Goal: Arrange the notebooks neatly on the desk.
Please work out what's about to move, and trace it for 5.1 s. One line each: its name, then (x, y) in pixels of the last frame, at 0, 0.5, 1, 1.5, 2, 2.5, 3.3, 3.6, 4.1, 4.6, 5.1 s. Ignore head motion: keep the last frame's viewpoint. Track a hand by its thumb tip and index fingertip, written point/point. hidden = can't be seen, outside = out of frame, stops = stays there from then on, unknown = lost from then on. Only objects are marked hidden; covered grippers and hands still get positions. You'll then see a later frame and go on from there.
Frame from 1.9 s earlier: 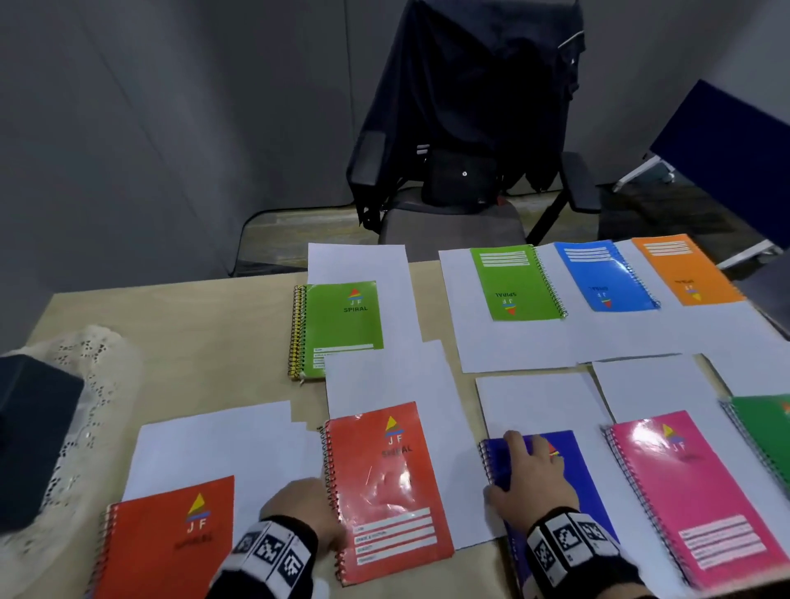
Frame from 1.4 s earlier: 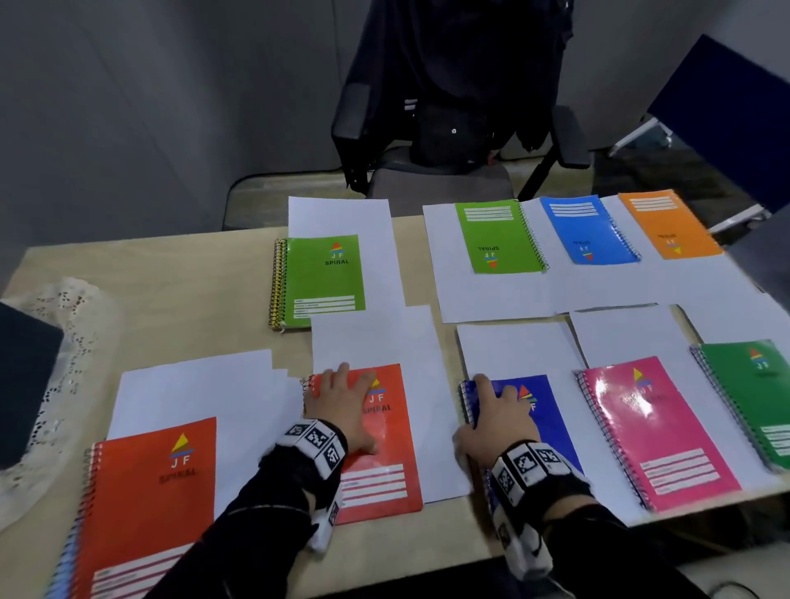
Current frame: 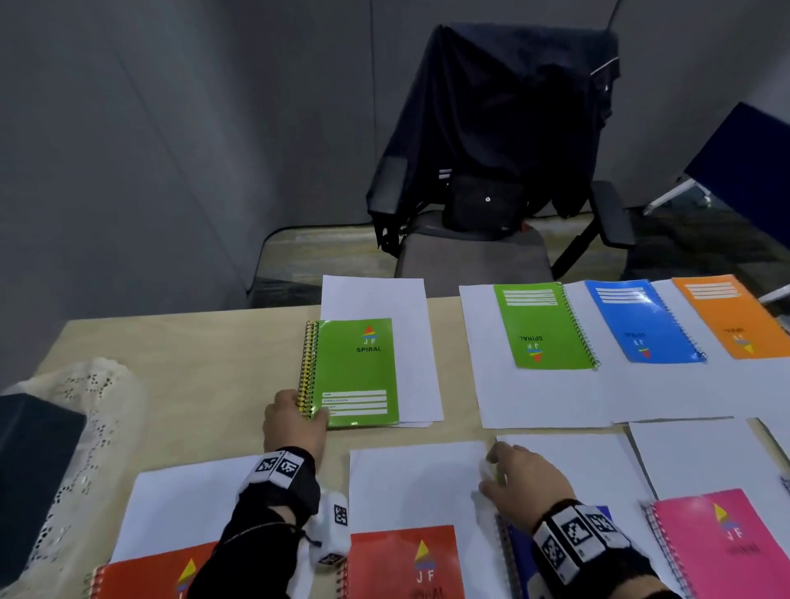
green spiral notebook with white sheet: (353, 372) (334, 376) (271, 386) (324, 320) (387, 304) (439, 330) (440, 338) stops
yellow spiral notebook with white sheet: hidden hidden hidden (250, 365) (250, 365) (250, 365) (265, 370) (262, 377) (274, 283) (294, 293) (339, 333)
left hand: (326, 410)/(299, 397) (299, 404)/(283, 399) (254, 410)/(211, 405) (286, 336)/(279, 318) (315, 308)/(279, 265) (307, 397)/(303, 383) (268, 409)/(243, 397) (243, 412)/(208, 411) (244, 302)/(248, 285) (262, 260)/(234, 211) (300, 393)/(298, 370)
right hand: (481, 476)/(487, 455) (460, 449)/(462, 436) (441, 453)/(441, 420) (418, 369)/(412, 316) (430, 313)/(433, 307) (458, 349)/(474, 344) (455, 367)/(483, 345) (443, 369)/(463, 339) (350, 323)/(337, 267) (345, 308)/(351, 307) (372, 366)/(380, 363)

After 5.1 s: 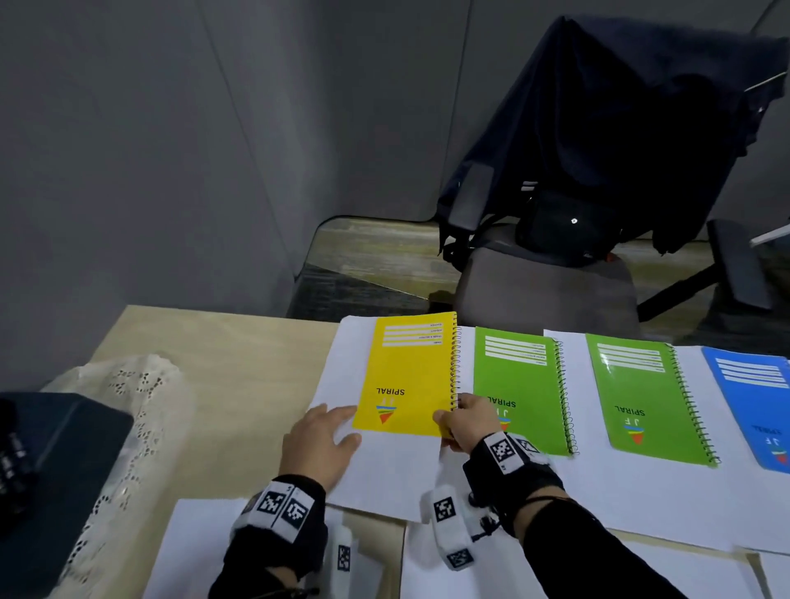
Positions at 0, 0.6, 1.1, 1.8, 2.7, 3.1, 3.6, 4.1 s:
red spiral notebook with white sheet: hidden hidden outside outside outside outside (157, 566) (258, 369)
left hand: (357, 434)/(356, 404) (359, 445)/(345, 410) (346, 452)/(332, 413) outside/(186, 567) outside outside (144, 541)/(153, 518) (149, 531)/(143, 489)
right hand: (440, 416)/(452, 417) (443, 410)/(455, 412) (436, 430)/(458, 424) (422, 597)/(438, 580) outside (325, 596)/(328, 571) (185, 572)/(182, 538) (309, 415)/(314, 408)

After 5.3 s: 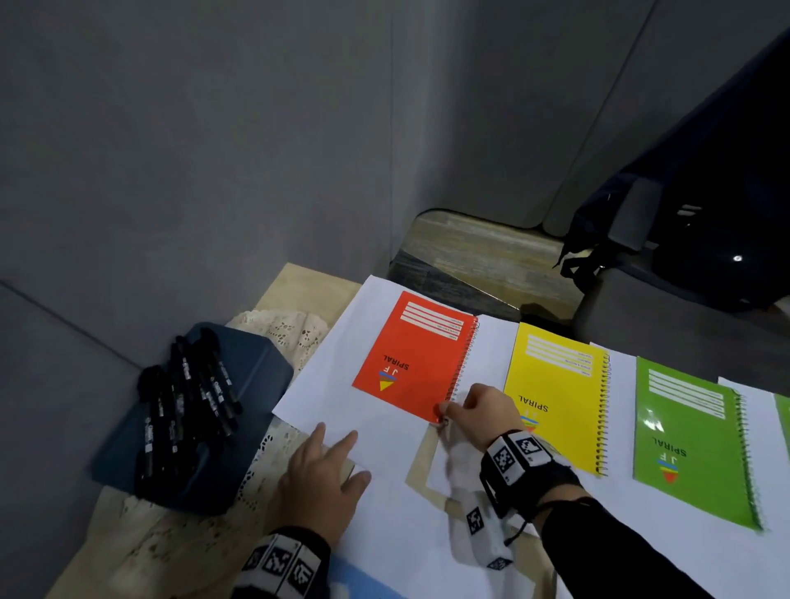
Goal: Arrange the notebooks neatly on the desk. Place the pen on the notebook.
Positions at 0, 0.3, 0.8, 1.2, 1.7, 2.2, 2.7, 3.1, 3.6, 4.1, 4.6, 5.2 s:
light blue spiral notebook with white sheet: (360, 584) (360, 584) outside outside outside outside outside outside outside outside outside outside
left hand: (366, 469)/(357, 427) (329, 520)/(313, 482) outside/(275, 593) outside/(301, 586) outside outside outside/(261, 576) (109, 592)/(123, 552) (161, 576)/(179, 535) (201, 564)/(194, 530) (210, 562)/(196, 538) (151, 428)/(146, 412)
right hand: (443, 400)/(468, 411) (464, 480)/(487, 488) outside outside outside outside outside outside outside outside outside (416, 585)/(385, 531)

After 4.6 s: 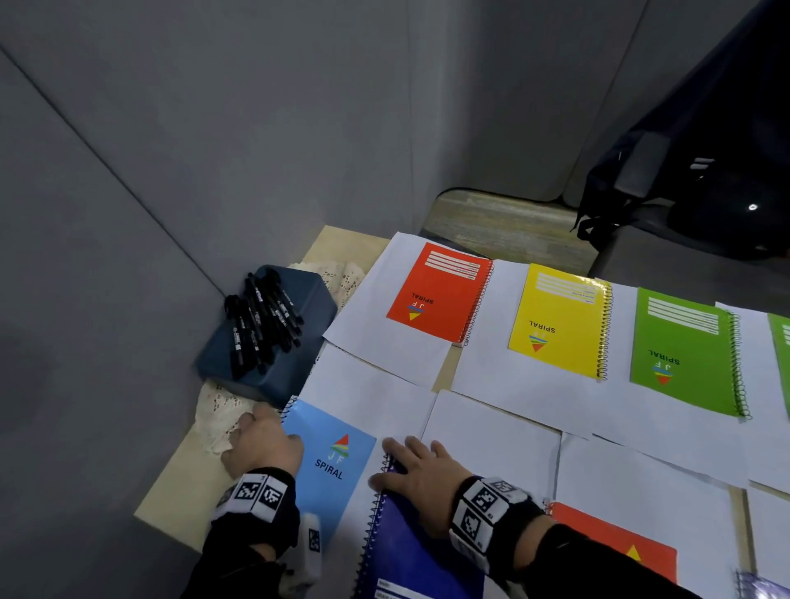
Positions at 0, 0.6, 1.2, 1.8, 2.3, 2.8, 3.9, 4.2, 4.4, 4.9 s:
light blue spiral notebook with white sheet: (321, 482) (303, 454) stops
dark blue spiral notebook with white sheet: (420, 550) (450, 507) stops
black ballpoint pen: hidden hidden (224, 327) (348, 318) (403, 346) (456, 306) (447, 296) stops
black ballpoint pen: hidden hidden (232, 329) (337, 315) (385, 326) (363, 330) (424, 351) (419, 330) (421, 328) (471, 347)
left hand: (286, 437)/(274, 422) (240, 333)/(234, 324) (229, 348)/(223, 356) (331, 338)/(343, 343) (379, 344)/(394, 345) (356, 353)/(371, 344) (408, 357)/(407, 363) (404, 344)/(413, 347) (426, 334)/(435, 341) (473, 352)/(486, 351)
right hand: (423, 514)/(374, 475) (445, 450)/(419, 415) (429, 442)/(412, 406) (406, 337)/(394, 303) (428, 349)/(414, 336) (471, 335)/(469, 328) (454, 318)/(464, 321) (465, 309)/(465, 310) (464, 357)/(453, 357) (487, 376)/(480, 376)

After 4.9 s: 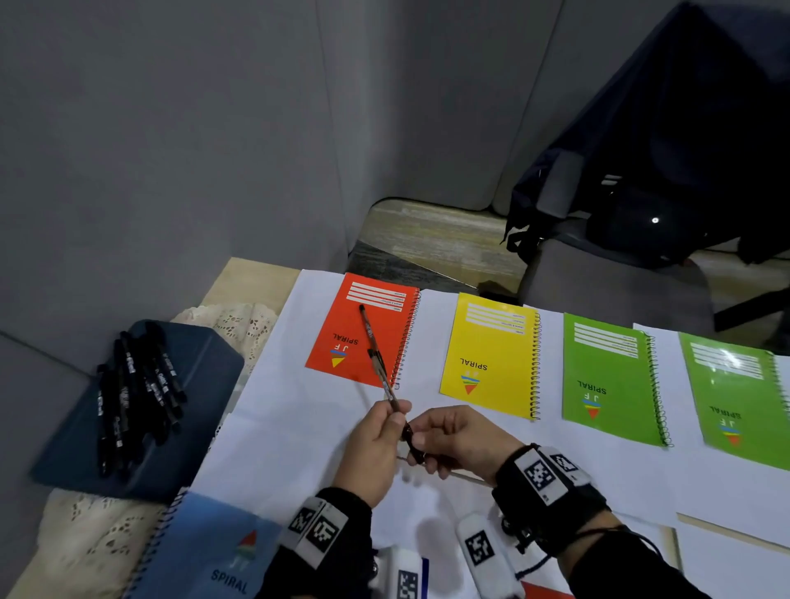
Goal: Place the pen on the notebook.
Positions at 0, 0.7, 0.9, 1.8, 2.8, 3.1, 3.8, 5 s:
black ballpoint pen: (395, 405) (495, 348) (493, 350) (497, 357) stops
black ballpoint pen: hidden hidden hidden (98, 414) (72, 413) (204, 439) (545, 390) (617, 382)
left hand: (396, 414)/(411, 410) (375, 410)/(385, 399) (365, 411)/(374, 401) (100, 455)/(86, 456) (56, 453)/(50, 462) (205, 444)/(206, 444) (487, 458)/(482, 452) (501, 475)/(463, 432)
right hand: (412, 441)/(405, 443) (509, 379)/(512, 378) (511, 378)/(516, 379) (408, 449)/(415, 447) (402, 478)/(407, 467) (387, 463)/(389, 463) (537, 423)/(543, 432) (595, 420)/(603, 420)

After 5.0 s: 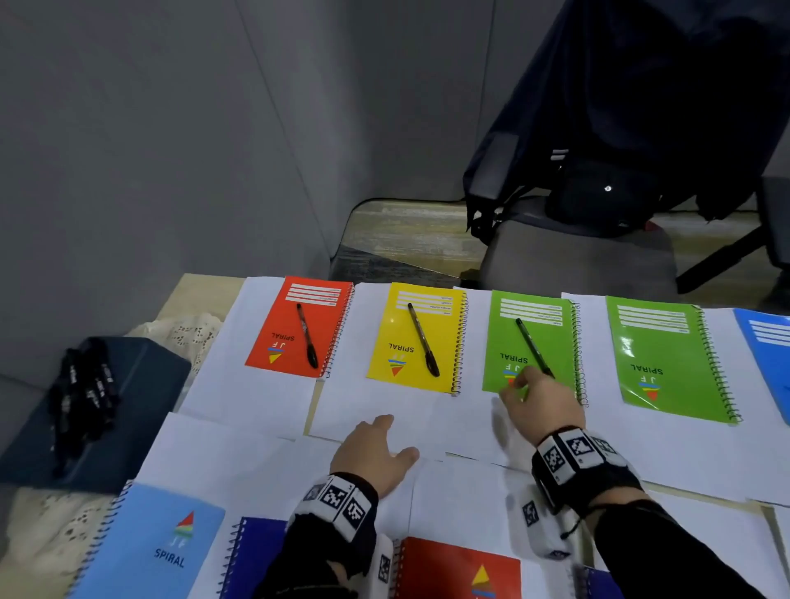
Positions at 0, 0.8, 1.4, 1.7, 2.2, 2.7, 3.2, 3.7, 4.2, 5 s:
black ballpoint pen: hidden (46, 420) (36, 402) (240, 372) (407, 399) (526, 430) (660, 376) (676, 358) (682, 364) hidden
left hand: (414, 445)/(388, 411) (29, 451)/(41, 449) (23, 436)/(34, 430) (195, 402)/(214, 396) (364, 400)/(380, 392) (492, 409)/(505, 405) (528, 432)/(513, 405) (528, 430)/(515, 401) (505, 426)/(499, 413) (229, 427)/(235, 416)
right hand: (506, 387)/(517, 387) (367, 442)/(376, 453) (337, 432)/(343, 438) (313, 406)/(308, 379) (446, 385)/(427, 385) (559, 454)/(544, 440) (689, 415)/(681, 411) (697, 397)/(694, 392) (629, 419)/(633, 391) (401, 444)/(402, 438)

